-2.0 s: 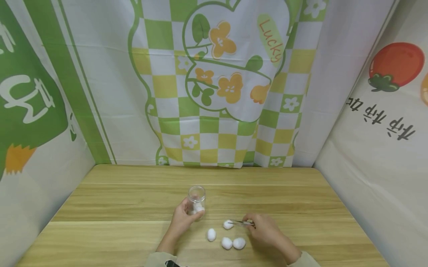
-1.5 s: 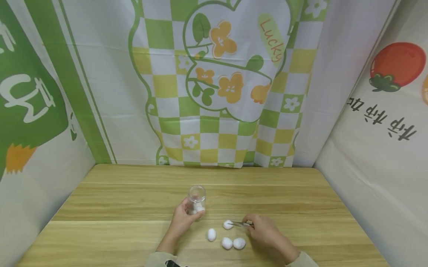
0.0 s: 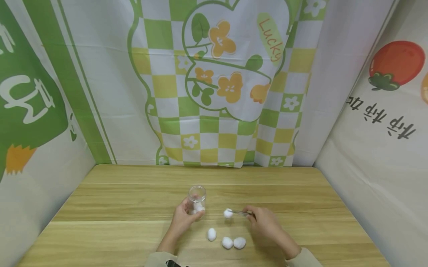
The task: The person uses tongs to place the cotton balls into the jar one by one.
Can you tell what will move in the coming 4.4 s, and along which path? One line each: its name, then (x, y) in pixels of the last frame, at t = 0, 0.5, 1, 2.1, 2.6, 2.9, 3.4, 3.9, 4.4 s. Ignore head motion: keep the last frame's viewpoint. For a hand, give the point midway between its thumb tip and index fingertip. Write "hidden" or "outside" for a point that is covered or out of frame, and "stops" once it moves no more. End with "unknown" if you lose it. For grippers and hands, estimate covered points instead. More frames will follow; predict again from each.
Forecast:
metal tweezers: (241, 213) (240, 208) (237, 204) (231, 194) (226, 192) (223, 191) (218, 192) (214, 193) (213, 193)
white cotton ball: (228, 213) (227, 208) (224, 204) (217, 193) (212, 190) (208, 190) (203, 190) (199, 192) hidden
right hand: (238, 213) (238, 208) (236, 205) (229, 196) (224, 193) (221, 193) (217, 193) (212, 194) (212, 194)

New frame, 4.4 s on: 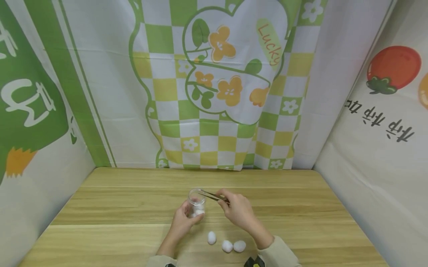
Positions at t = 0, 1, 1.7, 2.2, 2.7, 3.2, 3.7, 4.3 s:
metal tweezers: (213, 196) (218, 199) (220, 206) (222, 213) (223, 218) (223, 223) (225, 226) (224, 232)
right hand: (211, 197) (215, 200) (217, 207) (219, 213) (220, 218) (220, 223) (222, 226) (222, 230)

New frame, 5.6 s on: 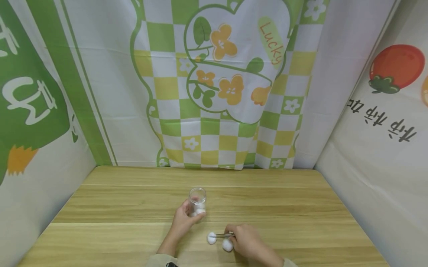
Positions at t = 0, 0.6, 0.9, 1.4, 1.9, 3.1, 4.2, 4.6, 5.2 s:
metal tweezers: (224, 235) (223, 230) (223, 227) (224, 221) (224, 214) (221, 201) (217, 196) stops
white cotton ball: (211, 238) (211, 232) (211, 229) (212, 222) (211, 214) (208, 199) (203, 194) stops
right hand: (222, 235) (221, 229) (221, 226) (222, 220) (222, 214) (220, 202) (214, 196) stops

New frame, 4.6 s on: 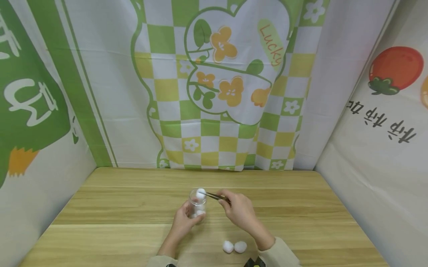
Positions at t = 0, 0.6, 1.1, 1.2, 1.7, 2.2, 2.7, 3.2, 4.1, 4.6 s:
metal tweezers: (215, 196) (214, 196) (214, 197) (215, 197) (219, 198) (222, 201) (224, 205) (227, 209) (234, 219) (235, 226)
white cotton ball: (201, 194) (200, 194) (198, 208) hidden hidden hidden hidden hidden hidden hidden
right hand: (212, 197) (211, 197) (213, 199) (214, 199) (216, 200) (219, 202) (221, 205) (224, 209) (232, 217) (233, 224)

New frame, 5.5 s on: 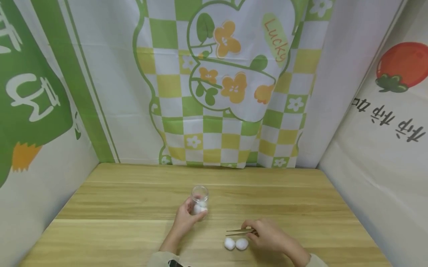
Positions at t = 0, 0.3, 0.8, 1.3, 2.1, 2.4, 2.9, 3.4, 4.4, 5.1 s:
metal tweezers: (240, 232) (241, 234) (240, 238) (240, 240) (238, 233) (236, 229) (236, 223) (232, 215) (221, 201) (215, 195)
white cotton ball: (229, 243) (229, 243) (229, 243) (229, 244) (227, 238) (226, 234) (225, 226) (221, 216) (208, 202) (203, 194)
right hand: (238, 231) (239, 233) (239, 237) (238, 238) (237, 231) (236, 227) (234, 222) (231, 214) (220, 201) (214, 195)

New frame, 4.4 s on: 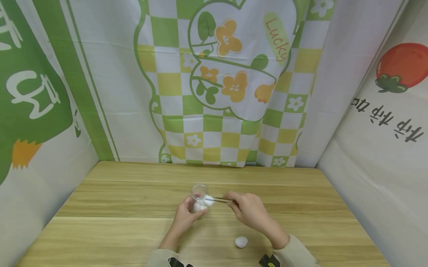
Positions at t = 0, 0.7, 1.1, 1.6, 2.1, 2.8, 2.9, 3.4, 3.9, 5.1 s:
metal tweezers: (221, 200) (215, 193) (214, 192) (212, 189) (215, 192) (220, 194) (221, 195) (224, 199) (228, 204) (238, 212)
white cotton ball: (209, 200) (203, 193) (202, 191) (200, 189) hidden hidden hidden hidden hidden hidden
right hand: (220, 200) (215, 193) (212, 192) (211, 190) (213, 192) (217, 195) (218, 195) (221, 200) (226, 205) (236, 210)

